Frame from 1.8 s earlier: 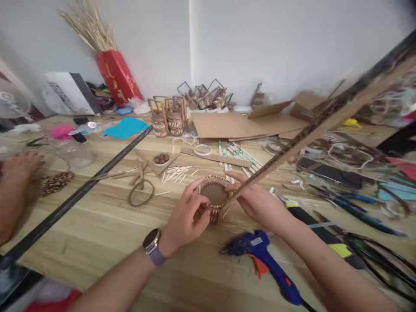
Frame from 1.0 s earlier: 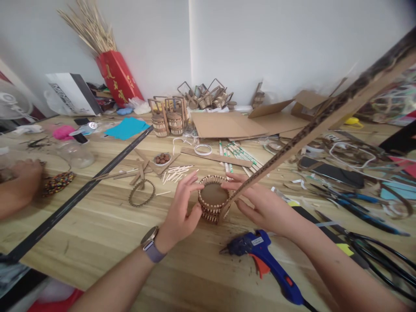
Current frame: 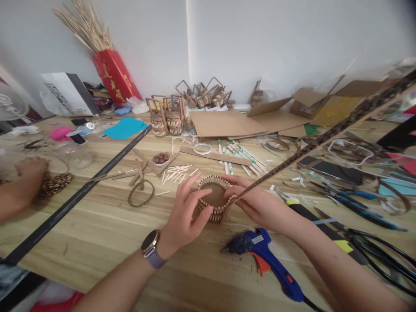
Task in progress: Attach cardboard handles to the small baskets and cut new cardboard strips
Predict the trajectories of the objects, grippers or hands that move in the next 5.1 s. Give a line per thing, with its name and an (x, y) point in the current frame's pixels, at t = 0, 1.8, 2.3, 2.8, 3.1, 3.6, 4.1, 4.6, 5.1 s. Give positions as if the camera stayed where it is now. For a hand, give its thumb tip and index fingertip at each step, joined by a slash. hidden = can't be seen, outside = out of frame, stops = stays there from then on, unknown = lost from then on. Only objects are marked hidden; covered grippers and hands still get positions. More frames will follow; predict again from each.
long cardboard strip: (309, 151) (309, 158) (313, 147) (315, 105) (302, 97) (306, 113) (314, 121) (306, 114) (291, 124)
left hand: (207, 205)/(212, 192) (217, 225)/(203, 175) (229, 215)/(225, 172) (253, 204)/(257, 209) (248, 197)/(241, 218) (249, 197)/(244, 222) (237, 200)/(243, 189) (241, 195)/(247, 192) (242, 194)/(248, 193)
right hand: (236, 198)/(219, 199) (233, 208)/(221, 195) (259, 194)/(245, 177) (248, 186)/(241, 198) (241, 186)/(243, 203) (243, 193)/(226, 189) (241, 194)/(223, 195) (237, 197)/(220, 198) (233, 191)/(235, 204)

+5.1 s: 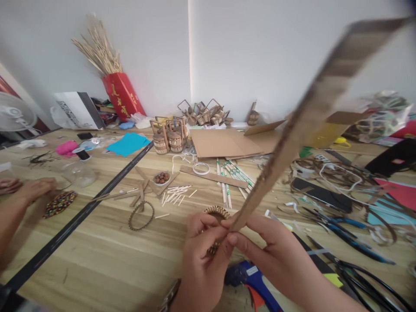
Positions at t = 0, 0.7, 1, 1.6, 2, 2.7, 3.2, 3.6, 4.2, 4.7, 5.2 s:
long cardboard strip: (276, 169) (220, 195) (228, 180) (220, 204) (219, 205) (210, 208) (209, 205) (206, 195) (203, 191) (204, 194) (211, 197)
left hand: (234, 234)/(240, 231) (233, 236)/(236, 237) (228, 223)/(227, 242) (179, 208)/(172, 224) (176, 208)/(166, 224) (176, 203)/(162, 223) (180, 210)/(167, 222) (181, 213)/(165, 220) (183, 216)/(160, 225) (181, 218)/(160, 225) (185, 218)/(162, 226)
right hand: (226, 233)/(228, 243) (222, 225)/(212, 226) (232, 194)/(222, 199) (226, 251)/(207, 238) (237, 242)/(227, 250) (225, 205)/(220, 203) (225, 201)/(220, 199) (218, 188)/(220, 189) (219, 178)/(220, 187) (219, 181)/(219, 191) (226, 221)/(220, 225)

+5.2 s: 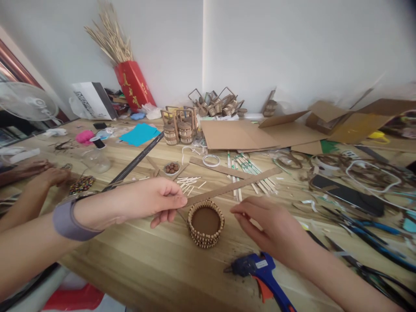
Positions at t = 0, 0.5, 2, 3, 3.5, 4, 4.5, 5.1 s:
long cardboard strip: (224, 189) (225, 194) (219, 196) (225, 193) (225, 194) (222, 195) (216, 197) (213, 200)
left hand: (197, 207)/(173, 213) (195, 208)/(171, 210) (204, 191)/(192, 199) (228, 197)/(217, 202) (232, 190)/(217, 197) (226, 190)/(210, 197) (212, 167)/(207, 180) (202, 250)/(186, 202)
right hand: (239, 215)/(231, 217) (221, 231)/(222, 239) (233, 195)/(228, 194) (226, 195)/(222, 195) (227, 194)/(222, 192) (224, 198)/(222, 195) (224, 200)/(223, 199) (222, 204)/(223, 201)

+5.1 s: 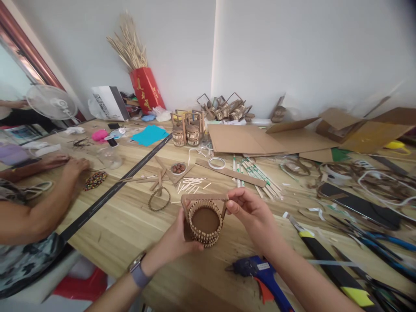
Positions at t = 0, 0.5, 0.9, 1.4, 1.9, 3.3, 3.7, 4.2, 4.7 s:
small woven basket with handle: (205, 240) (209, 230) (206, 229) (212, 224) (217, 220) (206, 225) stops
round woven basket tier: (205, 220) (211, 212) (209, 212) (210, 207) (216, 208) (212, 210) stops
short cardboard strip: (184, 174) (184, 174) (184, 174) (184, 174) (184, 174) (182, 169) (219, 238) (221, 230) (219, 230)
left hand: (204, 247)/(190, 200) (203, 234)/(208, 195) (192, 197)/(193, 188) (223, 222)/(221, 221) (221, 229)/(223, 225) (183, 178)/(181, 177) (209, 242)/(215, 244) (213, 236)/(217, 235) (212, 237)/(216, 237)
right hand: (226, 201)/(227, 200) (229, 202)/(232, 201) (229, 202)/(231, 201) (229, 203)/(232, 201) (232, 215)/(228, 213) (222, 224)/(223, 232) (223, 224)/(221, 231) (227, 223)/(222, 232) (228, 219)/(218, 220)

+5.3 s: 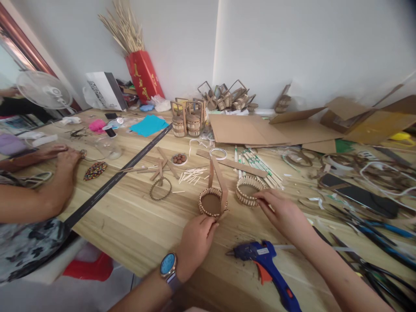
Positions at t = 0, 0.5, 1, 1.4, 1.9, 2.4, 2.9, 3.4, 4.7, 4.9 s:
long cardboard strip: (223, 184) (222, 186) (229, 187) (239, 202) stops
short cardboard strip: (222, 216) (223, 219) (222, 215) (223, 220) (227, 208) (223, 208) (225, 203) (240, 223) (263, 203) (257, 199)
black scissors: (364, 263) (364, 263) (364, 263) (364, 263) (364, 263) (364, 263) (364, 263) (364, 263) outside (294, 278)
left hand: (214, 224)/(216, 225) (214, 225)/(219, 223) (215, 224)/(217, 225) (218, 222)/(219, 224) (214, 215)/(218, 217) (216, 214)/(216, 218) (223, 214)/(222, 213) (237, 223)/(236, 231) (270, 236)/(262, 227) (269, 232)/(262, 226)
right hand: (258, 200)/(252, 200) (226, 214)/(218, 209) (236, 222)/(223, 214) (225, 219)/(219, 221) (230, 211)/(226, 217) (226, 212)/(221, 216) (227, 209)/(227, 214) (254, 207)/(248, 208) outside/(333, 284) (278, 301)/(281, 263)

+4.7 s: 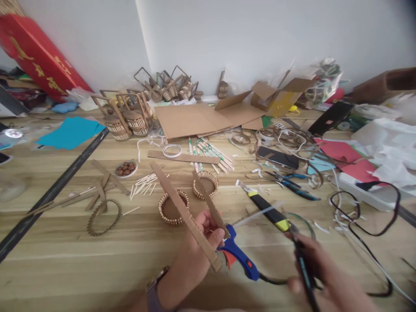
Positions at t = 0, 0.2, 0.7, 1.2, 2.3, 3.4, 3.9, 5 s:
short cardboard strip: (210, 204) (205, 203) (205, 199) (205, 200) (209, 204) (220, 208) (238, 219) (188, 207)
black scissors: (300, 256) (249, 256) (241, 252) (240, 252) (254, 249) (305, 208) (294, 220) (294, 220)
left hand: (225, 228)/(220, 218) (223, 226)/(219, 217) (225, 224)/(219, 215) (225, 221)/(219, 217) (230, 226)/(222, 218) (234, 240)/(227, 238) (222, 250)/(230, 247) (186, 219)/(186, 219)
right hand: (277, 278)/(274, 239) (241, 281)/(239, 244) (228, 273)/(230, 249) (231, 270)/(231, 255) (242, 267)/(248, 256) (304, 216)/(308, 214) unknown

